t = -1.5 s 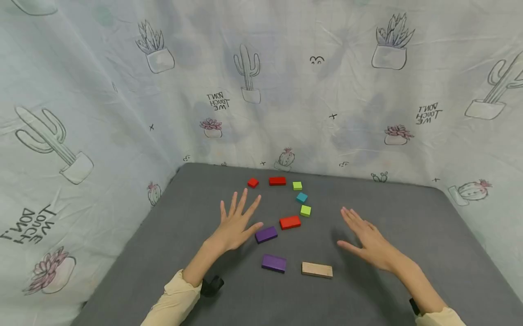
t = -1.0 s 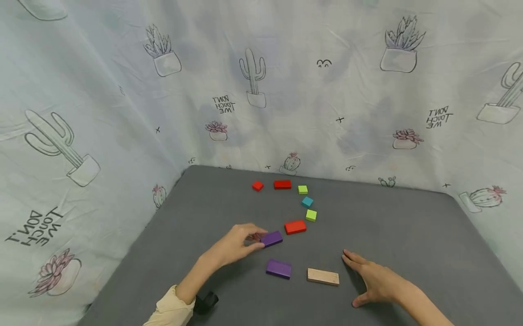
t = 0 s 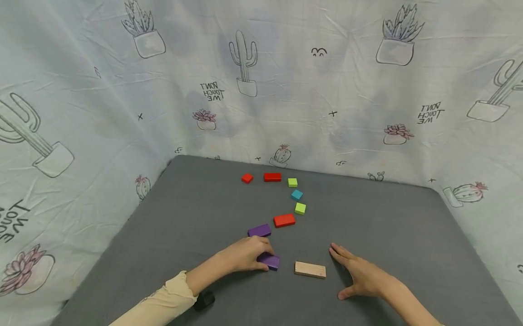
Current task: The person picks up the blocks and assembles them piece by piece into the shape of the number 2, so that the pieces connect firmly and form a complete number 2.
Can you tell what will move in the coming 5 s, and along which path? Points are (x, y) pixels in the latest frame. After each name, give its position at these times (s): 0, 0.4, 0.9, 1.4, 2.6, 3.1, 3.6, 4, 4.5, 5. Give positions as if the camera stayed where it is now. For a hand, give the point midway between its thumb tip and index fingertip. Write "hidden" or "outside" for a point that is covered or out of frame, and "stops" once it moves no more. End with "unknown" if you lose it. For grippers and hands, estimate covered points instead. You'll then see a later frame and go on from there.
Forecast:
natural wooden block: (311, 270) (311, 270) (311, 270) (311, 270) (319, 267) (311, 265) (305, 265) (300, 268) stops
right hand: (332, 276) (332, 276) (332, 276) (334, 279) (324, 274) (316, 271) (310, 271) (305, 272) (302, 276) (287, 275)

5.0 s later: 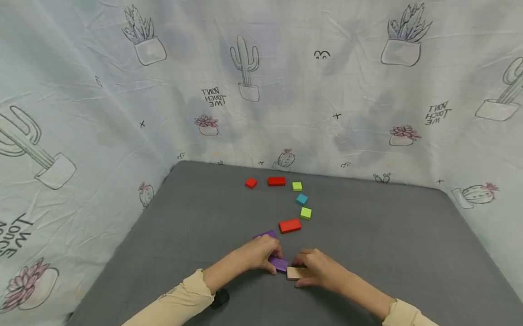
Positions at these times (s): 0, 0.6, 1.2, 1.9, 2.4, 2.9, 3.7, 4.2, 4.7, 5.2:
purple rectangular block: (266, 235) (266, 235) (266, 235) (266, 235) (266, 235) (266, 235) (270, 236) (277, 239) (280, 247) (283, 249)
left hand: (276, 271) (276, 272) (274, 272) (277, 257) (259, 230) (263, 237) (268, 239) (275, 242) (278, 249) (282, 251)
right hand: (292, 279) (287, 277) stops

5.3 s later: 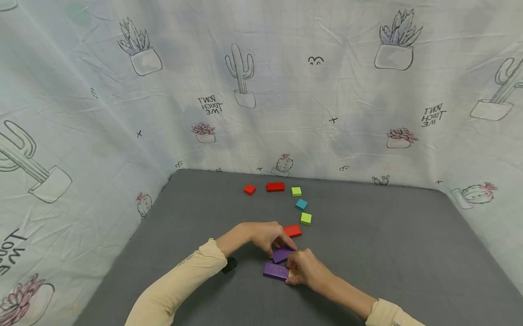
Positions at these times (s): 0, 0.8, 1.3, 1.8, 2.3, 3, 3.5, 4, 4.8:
red rectangular block: (291, 231) (291, 231) (291, 231) (291, 231) (291, 231) (291, 231) (287, 234) (291, 226) (303, 239)
left hand: (283, 257) (284, 259) (278, 262) (279, 269) stops
right hand: (285, 280) (285, 279) (285, 279) (286, 282) (282, 284) (291, 231) (287, 235) (291, 229) (303, 243)

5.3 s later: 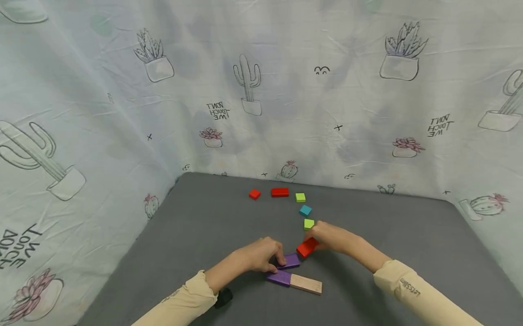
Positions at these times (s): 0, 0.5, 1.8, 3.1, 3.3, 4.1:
right hand: (308, 250) (302, 250) (300, 249) (308, 227) (309, 224) (302, 223)

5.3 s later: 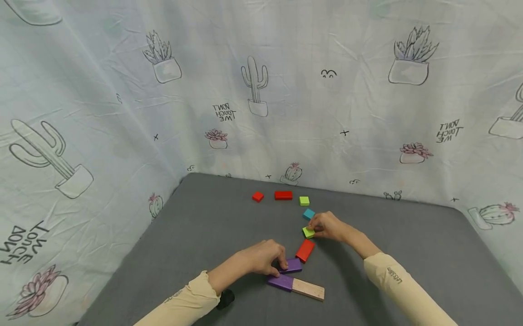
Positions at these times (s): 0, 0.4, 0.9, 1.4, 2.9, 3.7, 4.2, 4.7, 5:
teal square block: (309, 214) (309, 214) (309, 214) (309, 214) (320, 201) (317, 204) (306, 211) (305, 215) (307, 218)
right hand: (308, 235) (310, 237) (311, 237) (316, 231) (320, 204) (317, 208) (305, 214) (306, 217) (307, 219)

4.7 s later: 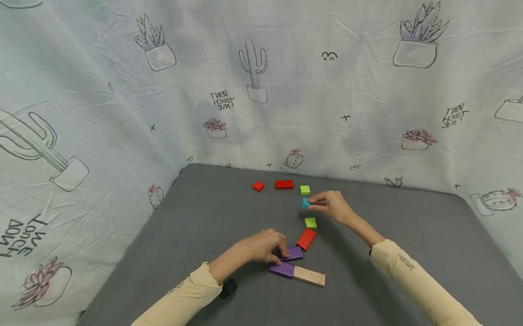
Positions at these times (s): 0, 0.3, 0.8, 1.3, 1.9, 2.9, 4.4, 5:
teal square block: (306, 204) (308, 207) (306, 212) stops
lime green square block: (305, 190) (305, 190) (305, 190) (305, 190) (305, 190) (304, 191) (297, 184) (294, 202)
right hand: (307, 206) (308, 208) (306, 213) (307, 213) (303, 211) (303, 192) (297, 187) (295, 204)

